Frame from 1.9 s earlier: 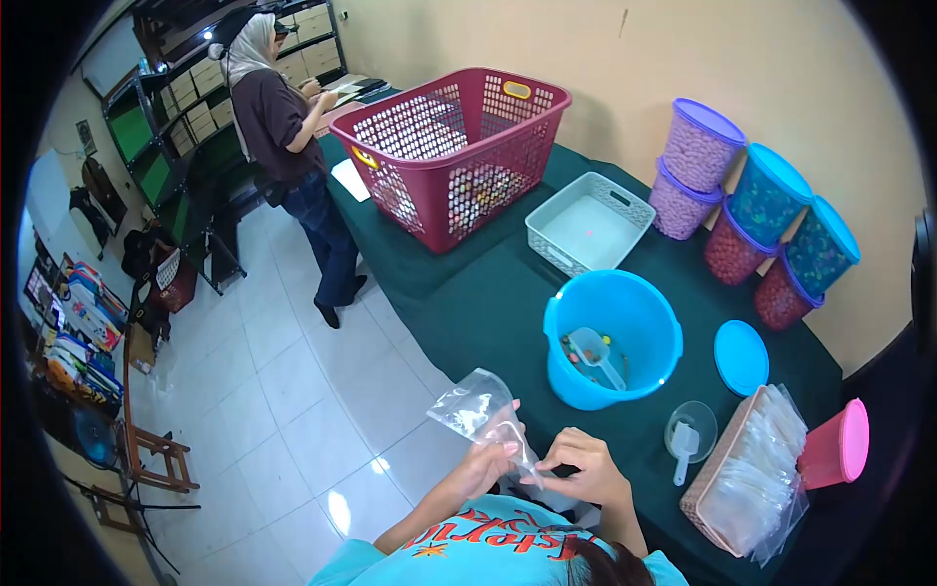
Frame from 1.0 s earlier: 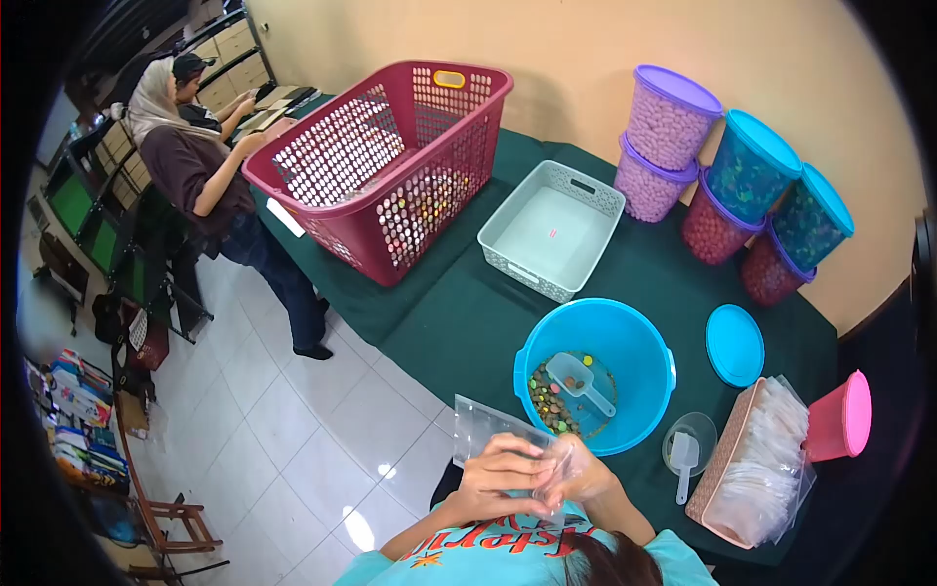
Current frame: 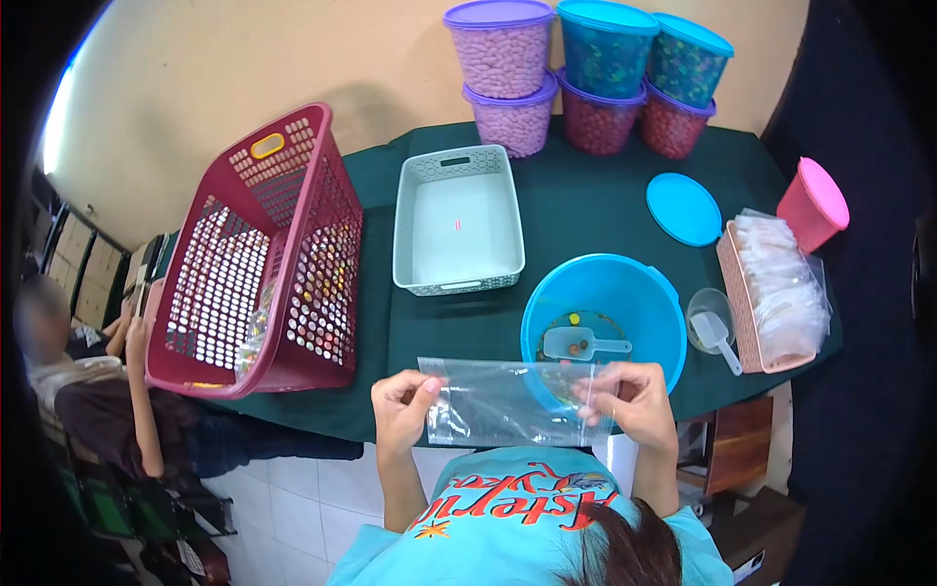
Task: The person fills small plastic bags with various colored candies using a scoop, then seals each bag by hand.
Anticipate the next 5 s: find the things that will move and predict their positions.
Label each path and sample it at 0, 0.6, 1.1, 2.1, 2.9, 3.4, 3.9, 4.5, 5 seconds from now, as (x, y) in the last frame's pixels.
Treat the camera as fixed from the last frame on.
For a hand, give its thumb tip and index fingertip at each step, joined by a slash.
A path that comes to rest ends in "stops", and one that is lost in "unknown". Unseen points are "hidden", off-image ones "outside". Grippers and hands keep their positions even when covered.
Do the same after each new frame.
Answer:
clear plastic zip bag: (515, 403) (530, 406) (527, 412) (508, 400) (497, 390) (508, 420) (505, 430) (514, 402) (504, 399)
translucent plastic scoop: (577, 344) (577, 344) (577, 344) (584, 311) (574, 300) (580, 374) (587, 361) (579, 390) (571, 390)
left hand: (438, 380)/(442, 384) (550, 432)/(551, 375) (554, 442)/(517, 374) (526, 434)/(501, 357) (512, 426)/(492, 350) (533, 454)/(491, 381) (539, 463)/(486, 396) (534, 446)/(506, 366) (528, 444)/(496, 364)
right hand: (589, 393)/(586, 387) (586, 398)/(580, 385) (617, 337)/(617, 325) (613, 338)/(611, 333) (568, 337)/(569, 328) (579, 364)/(571, 358) (607, 338)/(604, 338) (608, 383)/(611, 380) (603, 381)/(603, 373)

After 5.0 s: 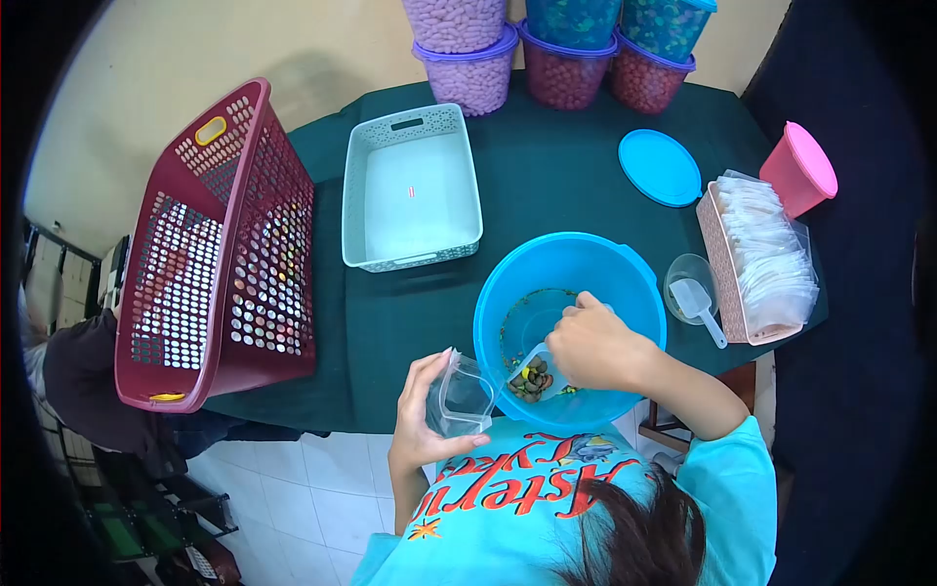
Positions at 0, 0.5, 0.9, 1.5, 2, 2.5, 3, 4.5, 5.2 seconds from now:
clear plastic zip bag: (460, 396) (462, 403) (460, 401) (461, 398) (462, 396) (491, 386) (479, 393) (433, 376) (455, 396)
translucent plastic scoop: (539, 374) (547, 377) (541, 372) (550, 383) (549, 353) (522, 356) (556, 326) (537, 364) (527, 389)
blue plastic bucket: (570, 330) (570, 330) (570, 330) (570, 330) (570, 330) (570, 330) (570, 330) (537, 319) (547, 348)
left hand: (490, 443)/(448, 356) (494, 445)/(447, 362) (494, 446)/(449, 362) (492, 441)/(447, 359) (495, 438)/(448, 356) (534, 419)/(485, 334) (505, 434)/(464, 346) (455, 422)/(415, 335) (493, 431)/(436, 351)
right hand: (573, 367)/(572, 357) (568, 350)/(562, 349) (561, 350)/(555, 350) (566, 353)/(564, 351) (573, 340)/(578, 345) (571, 355)/(581, 334) (588, 312)/(585, 304) (542, 342)/(535, 344) (530, 367)/(528, 359)

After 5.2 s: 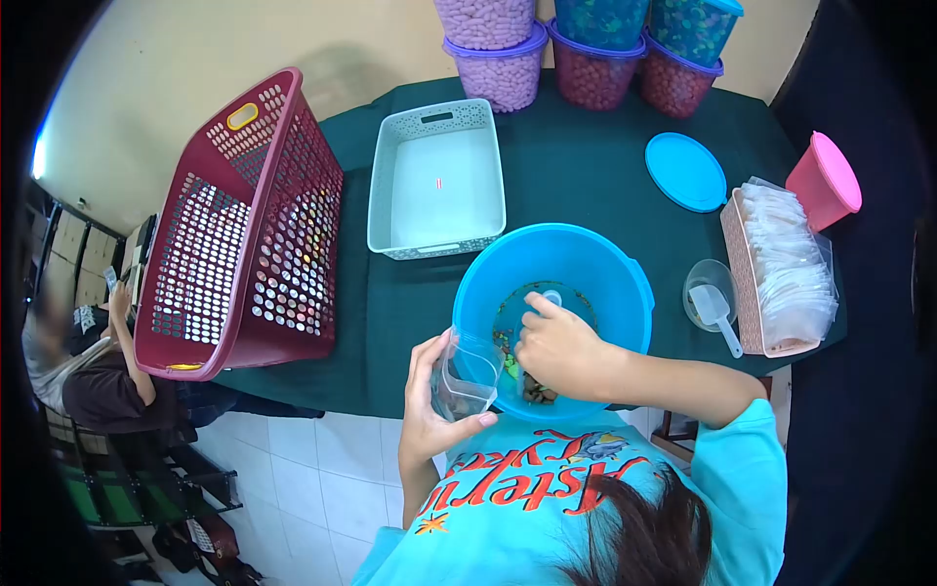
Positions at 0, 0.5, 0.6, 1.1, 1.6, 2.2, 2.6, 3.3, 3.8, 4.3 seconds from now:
clear plastic zip bag: (464, 381) (462, 381) (462, 380) (467, 384) (446, 375) (389, 373) (414, 376) (407, 387) (402, 384) (402, 407)
translucent plastic scoop: (537, 381) (545, 383) (545, 390) (549, 315) (524, 296) (585, 331) (517, 350) (530, 356) (509, 341) (513, 338)
blue plastic bucket: (552, 322) (552, 322) (552, 322) (552, 322) (552, 322) (559, 336) (556, 338) (563, 340) stops
left hand: (498, 419)/(449, 335) (488, 426)/(446, 335) (491, 427)/(450, 334) (502, 430)/(451, 339) (474, 423)/(424, 335) (315, 380)/(372, 330) (340, 366)/(388, 326) (343, 386)/(383, 353) (365, 405)/(374, 363) (366, 435)/(375, 392)
right hand: (541, 359)/(541, 351) (556, 357)/(552, 355) (550, 361)/(541, 358) (563, 276)/(566, 274) (568, 281)/(572, 269) (599, 323)/(598, 316) (539, 342)/(531, 329) (556, 350)/(548, 336) (525, 325)/(524, 324) (539, 335)/(537, 331)

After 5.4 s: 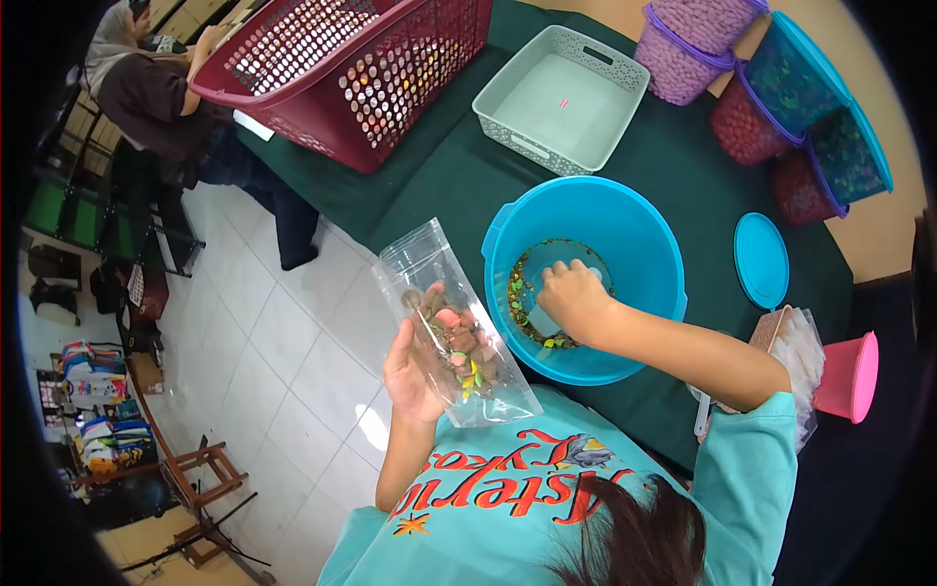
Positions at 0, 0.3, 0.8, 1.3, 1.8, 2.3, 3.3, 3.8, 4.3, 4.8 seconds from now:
clear plastic zip bag: (452, 330) (441, 308) (415, 222) (425, 182) (424, 193) hidden hidden (420, 199) (415, 210) (412, 210)
translucent plastic scoop: (545, 315) (571, 321) (551, 269) (527, 238) (516, 266) (528, 265) (534, 254) (538, 259) (555, 220) (530, 235)
blue plastic bucket: (584, 280) (581, 281) (567, 262) (567, 265) (566, 273) (563, 270) (563, 267) (563, 269) (555, 264) (555, 264)
left hand: (398, 321)/(433, 284) (386, 298)/(424, 261) (366, 209)/(407, 178) (384, 167)/(421, 146) (383, 182)/(418, 158) unknown
right hand: (569, 310)/(565, 301) (588, 311)/(586, 301) (580, 286)/(573, 261) (548, 278)/(547, 254) (545, 299)/(538, 282) (556, 301)/(551, 276) (559, 288)/(555, 258) (562, 290)/(557, 263) (576, 243)/(567, 212) (556, 271)/(541, 240)

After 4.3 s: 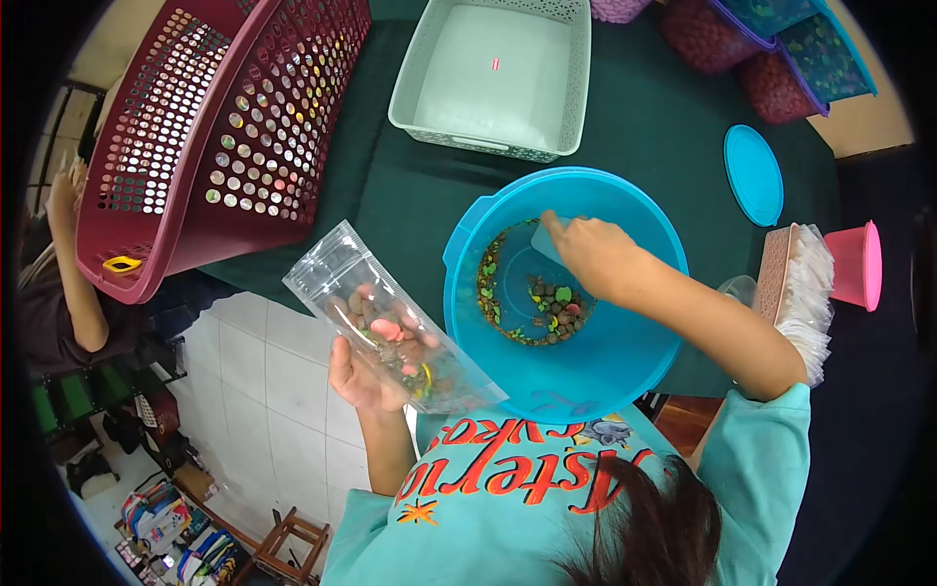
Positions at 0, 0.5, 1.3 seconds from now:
translucent plastic scoop: (548, 240) (526, 272) (546, 330)
right hand: (582, 262)/(559, 225) (571, 305)/(541, 272) (576, 343)/(553, 334)

